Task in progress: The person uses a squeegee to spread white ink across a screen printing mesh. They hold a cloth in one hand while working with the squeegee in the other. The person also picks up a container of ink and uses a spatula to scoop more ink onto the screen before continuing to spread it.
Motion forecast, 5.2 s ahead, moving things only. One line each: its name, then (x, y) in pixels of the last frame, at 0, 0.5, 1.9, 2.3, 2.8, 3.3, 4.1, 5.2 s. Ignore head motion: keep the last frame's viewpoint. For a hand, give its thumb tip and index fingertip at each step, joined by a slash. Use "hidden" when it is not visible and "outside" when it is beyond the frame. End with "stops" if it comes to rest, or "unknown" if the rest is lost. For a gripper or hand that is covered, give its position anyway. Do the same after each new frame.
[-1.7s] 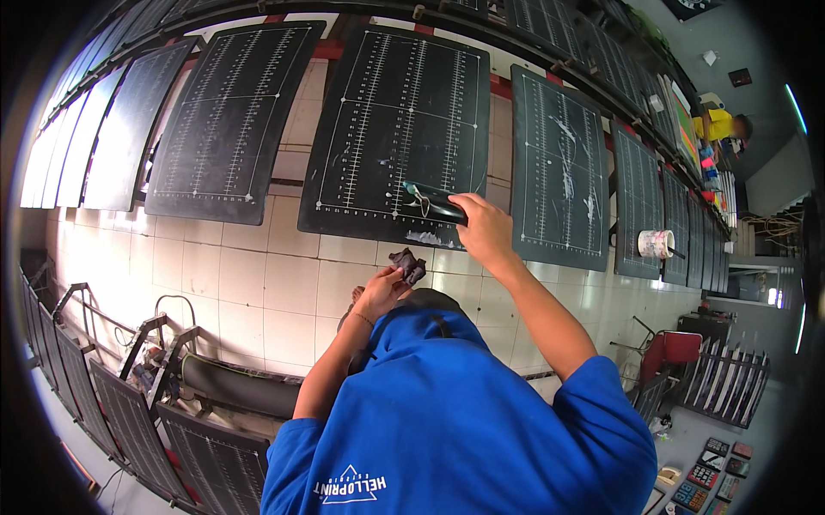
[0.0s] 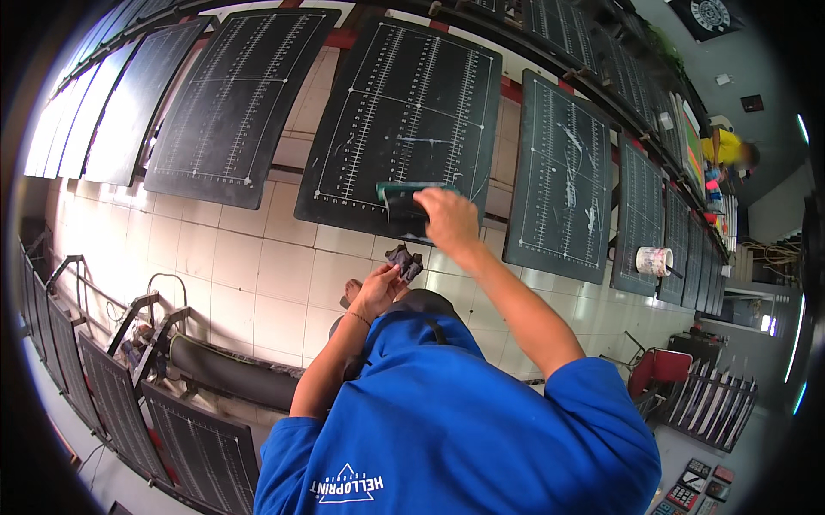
black squeegee with green blade: (412, 209) (524, 170) (358, 184) (379, 211) (479, 221) (516, 132) (472, 77) (466, 57)
dark crumpled cloth: (404, 263) (400, 259) (421, 270) (426, 278) (452, 258) (455, 254) (430, 265) (317, 272)
left hand: (397, 265)/(401, 263) (395, 262)/(400, 258) (419, 277)/(420, 269) (423, 286)/(424, 278) (448, 265)/(450, 262) (450, 256)/(450, 252) (426, 253)/(429, 245) (312, 270)/(315, 268)
right hand: (433, 210)/(419, 199) (544, 184)/(539, 175) (382, 175)/(369, 173) (402, 196)/(384, 203) (501, 206)/(486, 212) (542, 139)/(530, 130) (495, 91)/(490, 78) (484, 72)/(480, 59)

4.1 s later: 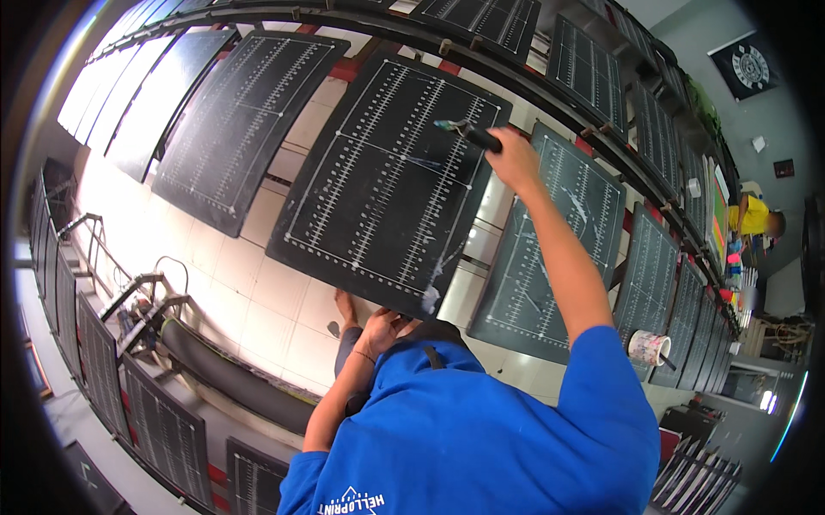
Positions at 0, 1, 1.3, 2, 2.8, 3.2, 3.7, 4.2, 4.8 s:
black squeegee with green blade: (469, 133) (474, 106) (408, 211) (373, 219) (392, 72) (296, 247) (489, 97) (428, 173) (457, 148)
dark crumpled cloth: (401, 321) (296, 302) (302, 298) (292, 303) (277, 319) (289, 298) (282, 336) (321, 343) (366, 354)
left hand: (399, 308)/(405, 301) (292, 299)/(295, 297) (300, 291)/(302, 288) (289, 307)/(291, 306) (276, 320)/(275, 322) (287, 303)/(288, 305) (281, 336)/(282, 336) (319, 345)/(319, 344) (367, 363)/(369, 360)
right hand: (492, 151)/(489, 135) (490, 125)/(488, 111) (438, 217)/(433, 198) (396, 230)/(388, 209) (390, 83)/(395, 80) (309, 265)/(304, 246) (502, 116)/(505, 100) (448, 187)/(444, 179) (483, 157)/(473, 147)

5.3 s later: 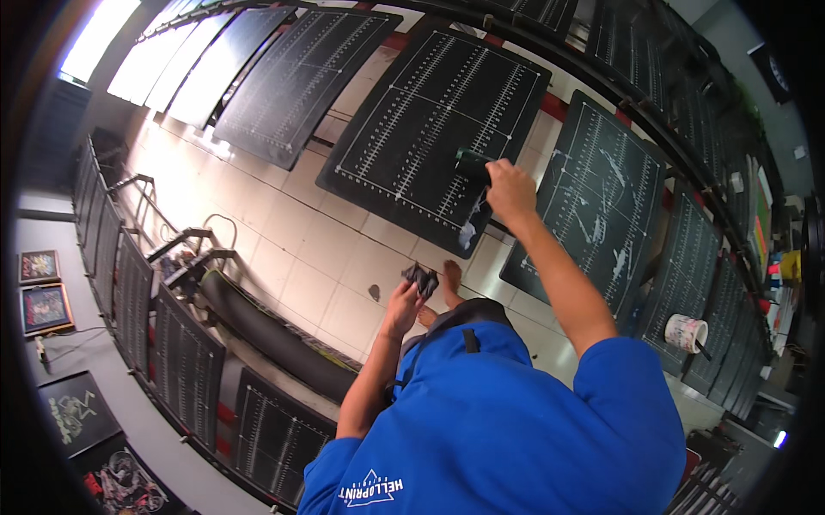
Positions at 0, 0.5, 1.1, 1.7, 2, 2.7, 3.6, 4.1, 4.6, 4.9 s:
black squeegee with green blade: (474, 165) (441, 239) (540, 204) (567, 241) (449, 203) (500, 239) (633, 183) (574, 144) (454, 218) (463, 228)
dark crumpled cloth: (420, 279) (449, 251) (455, 256) (457, 265) (465, 265) (473, 263) (439, 291) (442, 288) (425, 308) (436, 307)
left hand: (419, 280)/(423, 277) (453, 255)/(456, 247) (449, 262)/(453, 252) (450, 271)/(455, 263) (459, 272)/(463, 264) (473, 263)/(475, 253) (436, 296)/(438, 288) (435, 290)/(440, 285) (418, 314)/(424, 308) (429, 313)/(435, 306)
right hand: (501, 179)/(497, 173) (461, 259)/(459, 240) (552, 212)/(549, 206) (575, 262)/(576, 239) (478, 201)/(462, 195) (525, 231)/(506, 232) (640, 205)/(644, 188) (592, 162)/(592, 146) (467, 223)/(465, 222) (486, 216)/(474, 218)

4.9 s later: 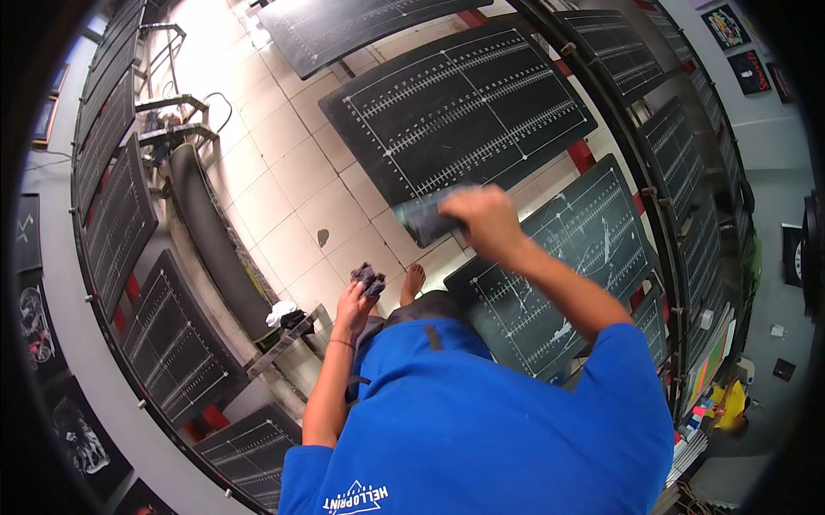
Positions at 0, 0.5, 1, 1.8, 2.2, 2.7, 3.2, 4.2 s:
black squeegee with green blade: (432, 215) (460, 244) (554, 200) (422, 111) (426, 181) (490, 348) (537, 390) (517, 370)
dark crumpled cloth: (369, 279) (402, 267) (335, 213) (334, 194) (328, 174) (592, 124) (584, 129) (433, 229)
left hand: (359, 282)/(368, 278) (394, 270)/(398, 266) (330, 217)/(333, 210) (328, 191)/(335, 192) (322, 173)/(328, 174) (571, 127)/(577, 123) (572, 143)/(568, 138) (427, 251)/(428, 245)
right hand: (460, 215)/(447, 211) (477, 250)/(468, 248) (556, 229)/(560, 216) (435, 131)/(435, 128) (427, 218)/(439, 201) (473, 363)/(485, 359) (526, 401)/(533, 399) (501, 389)/(511, 383)

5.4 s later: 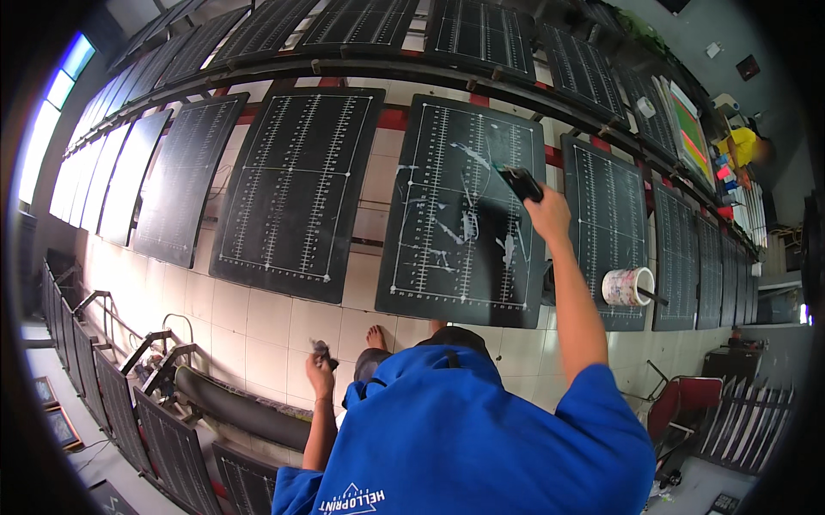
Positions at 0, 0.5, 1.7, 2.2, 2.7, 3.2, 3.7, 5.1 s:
black squeegee with green blade: (520, 183) (463, 180) (441, 184) (433, 216) (426, 136) (431, 287) (433, 291) (494, 128)
dark crumpled cloth: (322, 354) (349, 416) (337, 387) (352, 389) (350, 391) (344, 379) (339, 375) (339, 383)
left hand: (325, 358)/(323, 356) (345, 413)/(340, 414) (336, 388)/(334, 388) (350, 389)/(346, 388) (350, 392)/(347, 391) (344, 380)/(341, 378) (340, 376)/(337, 373) (340, 384)/(338, 383)
right hand: (528, 199)/(533, 185) (480, 192)/(476, 183) (460, 204)/(448, 190) (454, 220)/(441, 207) (446, 143)/(441, 139) (452, 294)/(440, 277) (447, 304)/(441, 285) (516, 134)/(504, 123)

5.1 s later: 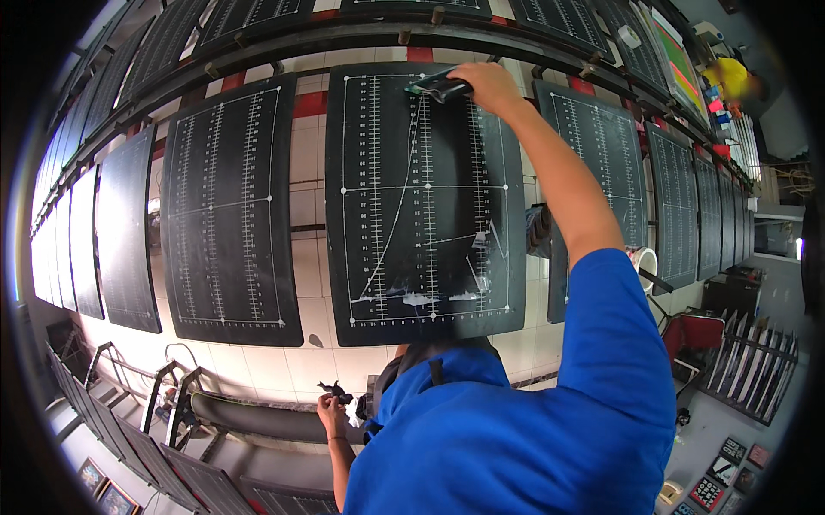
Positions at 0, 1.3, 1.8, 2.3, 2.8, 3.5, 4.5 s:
black squeegee with green blade: (441, 86) (489, 323) (422, 299) (378, 289) (433, 337) (375, 323) (448, 299)
dark crumpled cloth: (335, 393) (330, 396) (330, 371) (335, 389) (345, 393) (346, 393) (355, 349)
left hand: (336, 394)/(334, 393) (331, 397)/(328, 394) (330, 376)/(328, 372) (336, 390)/(333, 387) (345, 395)/(342, 393) (346, 394)/(343, 392) (352, 354)/(351, 350)
right hand: (472, 88)/(453, 77) (510, 332)/(499, 314) (422, 325)/(431, 310) (406, 306)/(399, 285) (457, 347)/(436, 336) (401, 329)/(385, 314) (473, 317)/(464, 296)

